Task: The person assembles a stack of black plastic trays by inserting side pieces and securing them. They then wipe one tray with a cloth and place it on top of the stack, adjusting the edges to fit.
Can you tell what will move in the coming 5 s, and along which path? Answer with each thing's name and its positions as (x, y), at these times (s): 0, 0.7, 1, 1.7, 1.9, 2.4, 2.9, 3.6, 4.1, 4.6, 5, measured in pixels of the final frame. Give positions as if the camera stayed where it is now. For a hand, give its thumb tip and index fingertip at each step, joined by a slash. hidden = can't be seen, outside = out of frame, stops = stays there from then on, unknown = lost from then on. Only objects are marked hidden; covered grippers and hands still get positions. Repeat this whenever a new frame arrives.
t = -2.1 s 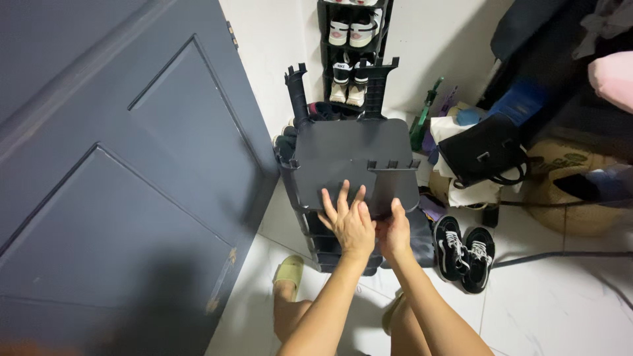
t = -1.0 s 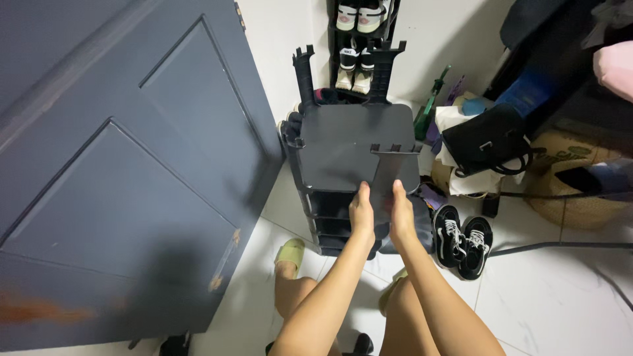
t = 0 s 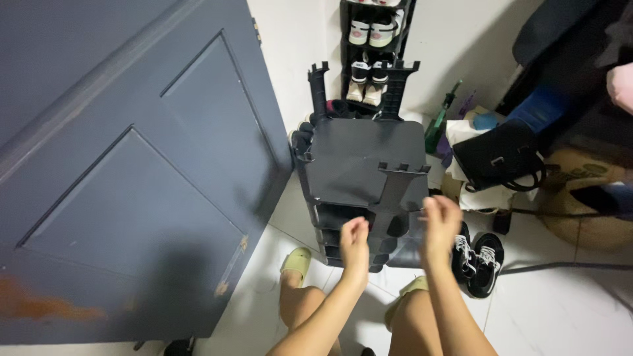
black plastic tiered rack: (364, 178) (358, 189) (360, 190) (371, 190) (370, 193) (374, 189) (374, 190) (363, 189) (350, 176) (349, 173) (348, 170)
left hand: (361, 223)/(358, 219) (308, 194)/(299, 179) (311, 200)/(299, 183) (304, 199)/(318, 199) (305, 194)/(320, 191) (312, 195)/(327, 200) (310, 195)/(325, 199) (318, 202)/(299, 189) (293, 161)/(280, 151) (362, 196)/(317, 186) (331, 186)/(301, 166)
right hand: (430, 201)/(435, 197) (374, 195)/(380, 198) (381, 198)/(387, 199) (323, 223)/(329, 195) (297, 196)/(297, 177) (297, 187)/(301, 188) (294, 186)/(299, 186) (434, 212)/(429, 209) (371, 215)/(373, 219) (373, 218)/(370, 215) (407, 229)/(400, 218)

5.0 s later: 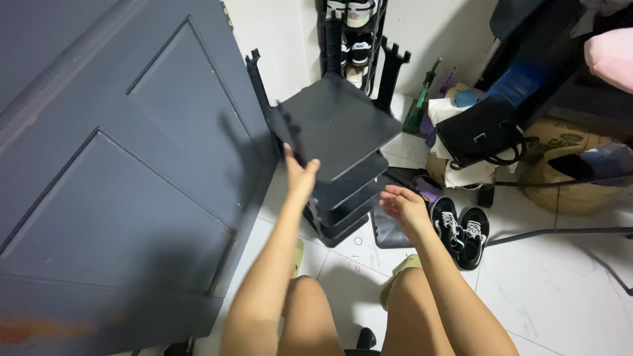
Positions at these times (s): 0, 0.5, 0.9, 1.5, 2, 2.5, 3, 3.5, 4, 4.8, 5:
black plastic tiered rack: (334, 146) (318, 149) (309, 156) (326, 146) stops
left hand: (316, 162)/(285, 145) (282, 157)/(266, 135) (295, 194)/(277, 185) (485, 218)/(496, 207) (410, 244)/(409, 226) (397, 238)/(384, 227) (377, 233)/(369, 227) (375, 218)/(355, 214) (385, 205)/(385, 211) (362, 181)/(360, 182) (357, 181)/(354, 180)
right hand: (393, 198)/(386, 188) (394, 210)/(388, 201) (407, 219)/(401, 211) (591, 233)/(591, 223) (473, 261)/(477, 246) (437, 244)/(437, 238) (440, 246)/(438, 240) (416, 236)/(413, 229) (435, 202)/(431, 200) (424, 168)/(421, 167) (414, 168)/(411, 166)

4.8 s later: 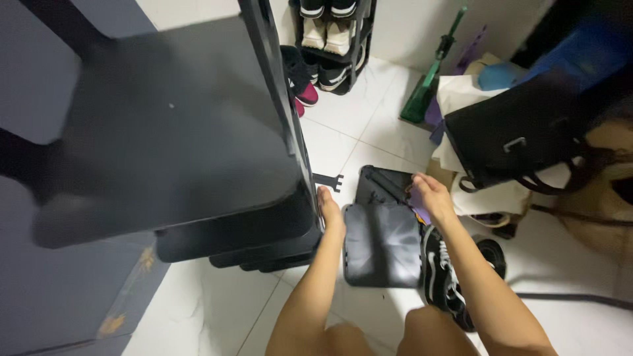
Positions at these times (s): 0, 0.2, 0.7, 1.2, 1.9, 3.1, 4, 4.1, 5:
black plastic tray: (383, 245) (383, 245) (383, 245) (383, 245) (383, 245) (361, 252) (366, 229) (370, 240) (384, 209)
purple and orange cloth: (419, 208) (419, 208) (419, 208) (419, 208) (419, 208) (406, 202) (367, 251) (367, 227) (402, 198)
left hand: (322, 186)/(321, 184) (317, 182)/(316, 179) (304, 170)/(309, 169) (315, 158)/(330, 144) (337, 263)/(333, 261) (336, 279)/(319, 272) (352, 235)/(359, 229) (359, 241)/(361, 231) (369, 248)/(370, 229)
right hand: (417, 180)/(414, 176) (403, 176)/(400, 171) (418, 159)/(415, 158) (381, 144)/(354, 140) (398, 237)/(414, 222) (404, 216)/(409, 210) (365, 270)/(365, 254) (370, 252)/(366, 220) (401, 207)/(407, 179)

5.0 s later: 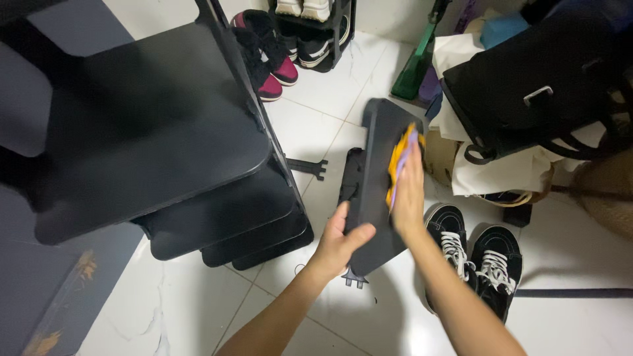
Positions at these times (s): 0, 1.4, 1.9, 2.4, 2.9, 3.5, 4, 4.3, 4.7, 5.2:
black plastic tray: (386, 188) (393, 173) (411, 191) (395, 198) (408, 195) (437, 196) (421, 193) (416, 197) (431, 227) (429, 232)
purple and orange cloth: (404, 163) (396, 203) (419, 141) (442, 137) (481, 123) (537, 211) (452, 215) (404, 207) (405, 214) (401, 215)
left hand: (367, 226)/(367, 205) (399, 250)/(392, 203) (397, 229)/(389, 178) (408, 224)/(417, 207) (441, 252)/(454, 249) (339, 216)/(385, 190) (376, 208)/(392, 193) (373, 223)/(382, 207) (357, 216)/(350, 193) (352, 212)/(348, 183)
right hand: (402, 172)/(408, 142) (401, 206)/(419, 160) (424, 113)/(422, 116) (465, 116)/(456, 100) (517, 111)/(500, 86) (586, 195)/(564, 187) (468, 197)/(473, 177) (381, 216)/(382, 199) (361, 226)/(357, 202) (367, 242)/(358, 216)

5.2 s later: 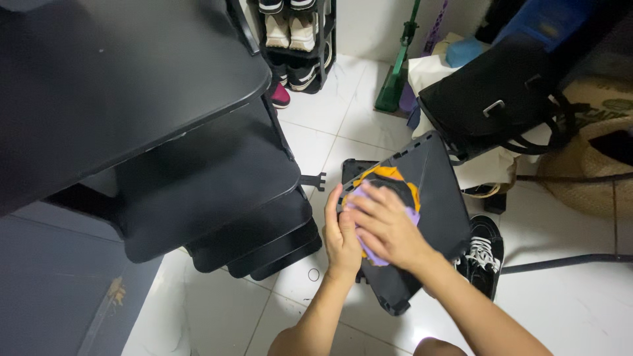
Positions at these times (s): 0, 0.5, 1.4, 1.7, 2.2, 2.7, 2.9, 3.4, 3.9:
black plastic tray: (408, 222) (401, 214) (385, 196) (386, 195) (391, 203) (403, 218) (398, 218) (381, 209) (403, 197)
purple and orange cloth: (384, 210) (410, 182) (421, 204) (413, 216) (435, 180) (385, 222) (391, 224) (411, 169) (433, 201)
left hand: (344, 211)/(339, 187) (336, 211)/(329, 189) (319, 210)/(313, 193) (319, 211)/(313, 193) (328, 210)/(322, 191) (327, 207)/(328, 189) (325, 206)/(326, 188) (339, 218)/(329, 197) (423, 247)/(406, 212)
right hand: (359, 234)/(350, 213) (387, 191)/(391, 166) (398, 219)/(408, 189) (389, 224)/(411, 197) (412, 176)/(431, 157) (372, 263)/(355, 241) (376, 260)/(361, 235) (405, 168)/(411, 145) (406, 208)/(408, 187)

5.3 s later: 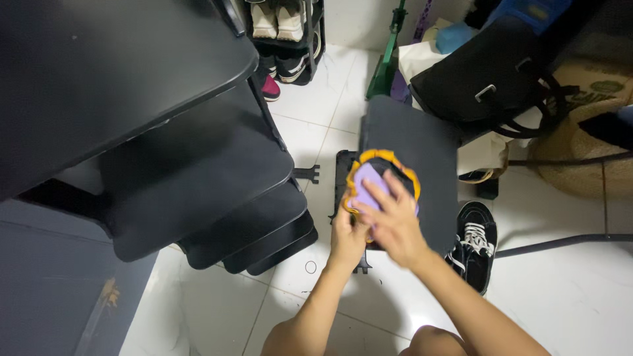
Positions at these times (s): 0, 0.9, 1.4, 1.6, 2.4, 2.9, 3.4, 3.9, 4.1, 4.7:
black plastic tray: (408, 178) (378, 150) (409, 118) (449, 94) (398, 75) (383, 126) (239, 254) hidden hidden hidden
purple and orange cloth: (382, 186) (394, 230) (446, 220) (452, 218) (378, 228) (501, 88) hidden hidden hidden hidden
left hand: (366, 211)/(354, 184) (363, 213)/(344, 187) (398, 260)/(342, 199) (392, 252)/(358, 205) (322, 226)/(290, 196) (273, 229)/(259, 218) outside/(142, 338) unknown
right hand: (368, 232)/(356, 202) (408, 201)/(399, 206) (465, 191)/(463, 193) (478, 180)/(473, 181) (424, 147)/(404, 141) (513, 49)/(482, 50) (389, 52)/(371, 36) outside outside/(147, 2) unknown

